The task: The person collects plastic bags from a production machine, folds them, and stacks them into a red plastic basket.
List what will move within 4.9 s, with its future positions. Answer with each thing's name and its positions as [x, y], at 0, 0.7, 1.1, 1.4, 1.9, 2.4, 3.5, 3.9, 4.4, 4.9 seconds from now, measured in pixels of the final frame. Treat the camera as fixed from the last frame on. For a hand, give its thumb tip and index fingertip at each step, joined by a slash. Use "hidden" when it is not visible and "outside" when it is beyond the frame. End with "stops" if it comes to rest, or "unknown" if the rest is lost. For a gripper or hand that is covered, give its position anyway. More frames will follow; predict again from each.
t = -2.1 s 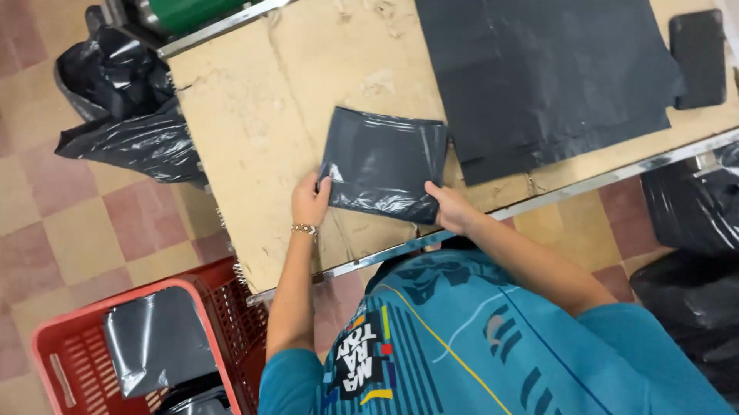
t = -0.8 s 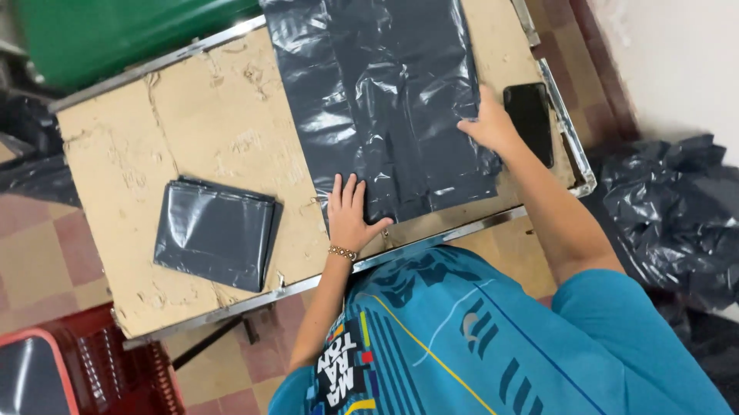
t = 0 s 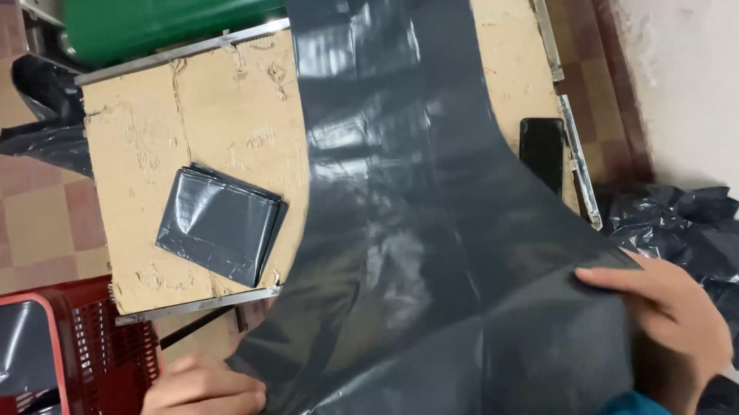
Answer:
black plastic bag bundle: [404, 219] [396, 100] [399, 96] [399, 94] [402, 143] [400, 149] [414, 194] [439, 188] [435, 204] [178, 241]
left hand: [259, 406]/[271, 396] [313, 108]/[302, 108] [338, 102]/[322, 89] [390, 119]/[384, 105] [282, 110]/[322, 115] [328, 215]/[320, 183] [410, 263]/[400, 257] [392, 163]/[391, 169] [405, 181]/[399, 171] [156, 227]/[144, 229]
right hand: [629, 297]/[576, 268] [453, 43]/[465, 38] [451, 45]/[478, 29] outside [481, 98]/[500, 80] [493, 172]/[486, 150] [409, 259]/[400, 248] [470, 227]/[461, 234] [467, 227]/[463, 224] [265, 242]/[265, 229]

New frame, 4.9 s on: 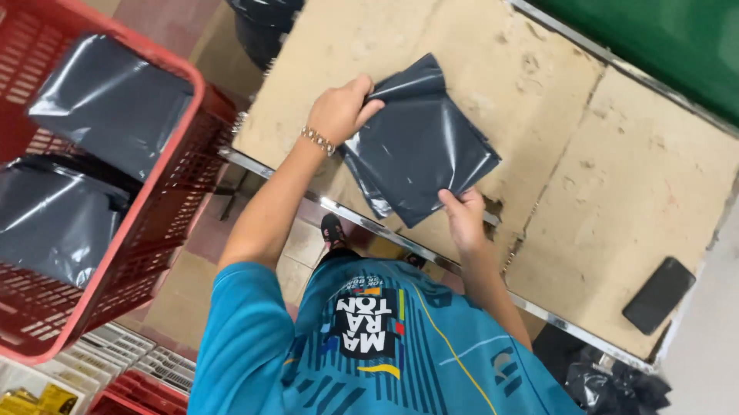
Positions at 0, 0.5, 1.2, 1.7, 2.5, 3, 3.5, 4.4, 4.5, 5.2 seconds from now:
stack of folded black plastic bags: [379, 179] [379, 179] [326, 161] outside [4, 242] outside outside hidden hidden hidden
black plastic bag bundle: [421, 141] [395, 143] [335, 143] outside [49, 229] [43, 222] [54, 221] stops
left hand: [385, 107]/[368, 98] [378, 103]/[364, 86] [300, 130]/[290, 98] unknown
right hand: [442, 190]/[450, 180] [391, 180]/[419, 183] [374, 163]/[373, 131] [47, 229]/[52, 187] [52, 301]/[62, 301] [43, 287]/[39, 286] [310, 187]/[304, 187] [569, 210]/[559, 207] [578, 186]/[572, 182] [664, 70]/[646, 72]

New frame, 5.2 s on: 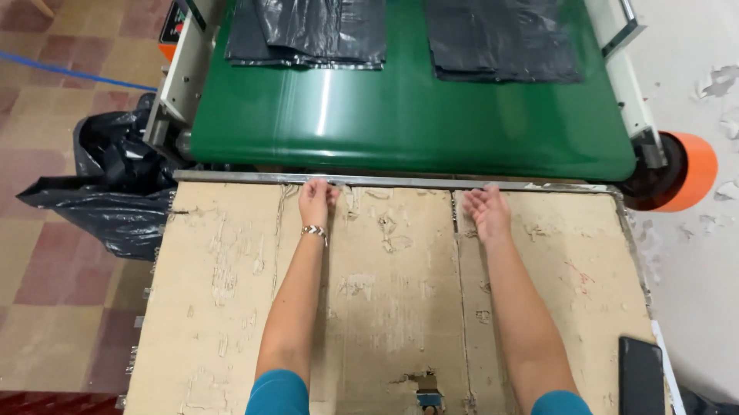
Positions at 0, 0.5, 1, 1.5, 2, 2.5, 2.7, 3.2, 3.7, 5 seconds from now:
black plastic bag bundle: [307, 29] [295, 97] [296, 214] [315, 328] [327, 316] [321, 309] [317, 307] [289, 322] outside [324, 281]
black plastic bag bundle: [502, 37] [510, 99] [523, 203] stops
left hand: [326, 180]/[325, 186] [299, 174]/[304, 181] [296, 325]/[285, 309] outside [236, 347]/[231, 339] [246, 357]/[246, 354] [240, 367]/[227, 364] outside outside [240, 314]/[232, 318]
right hand: [496, 185]/[485, 187] [520, 175]/[510, 182] [500, 347]/[459, 344] [405, 398]/[414, 371] outside/[427, 399] [428, 397]/[435, 378] [424, 395]/[431, 378] outside/[393, 405] outside [373, 190]/[392, 177]

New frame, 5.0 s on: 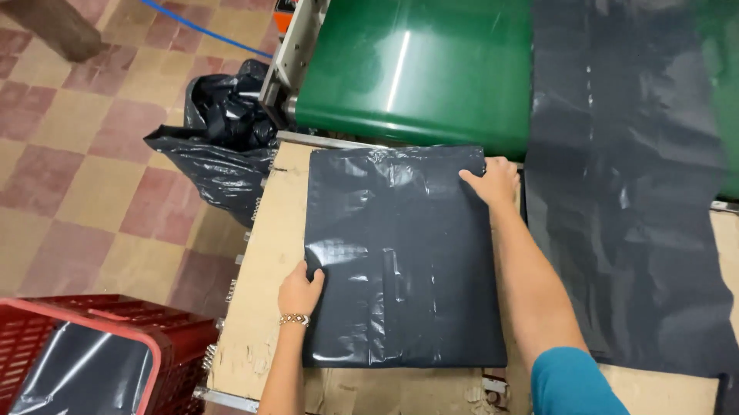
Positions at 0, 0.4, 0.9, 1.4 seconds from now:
black plastic bag bundle: [402, 256] [399, 253] [400, 307] [401, 318]
left hand: [320, 272]/[312, 275] [398, 272]/[391, 253] [282, 253]/[320, 250] [328, 266]/[311, 251]
right hand: [462, 174]/[483, 164] [454, 166]/[467, 154] [495, 316]/[499, 320] [463, 370]/[467, 348]

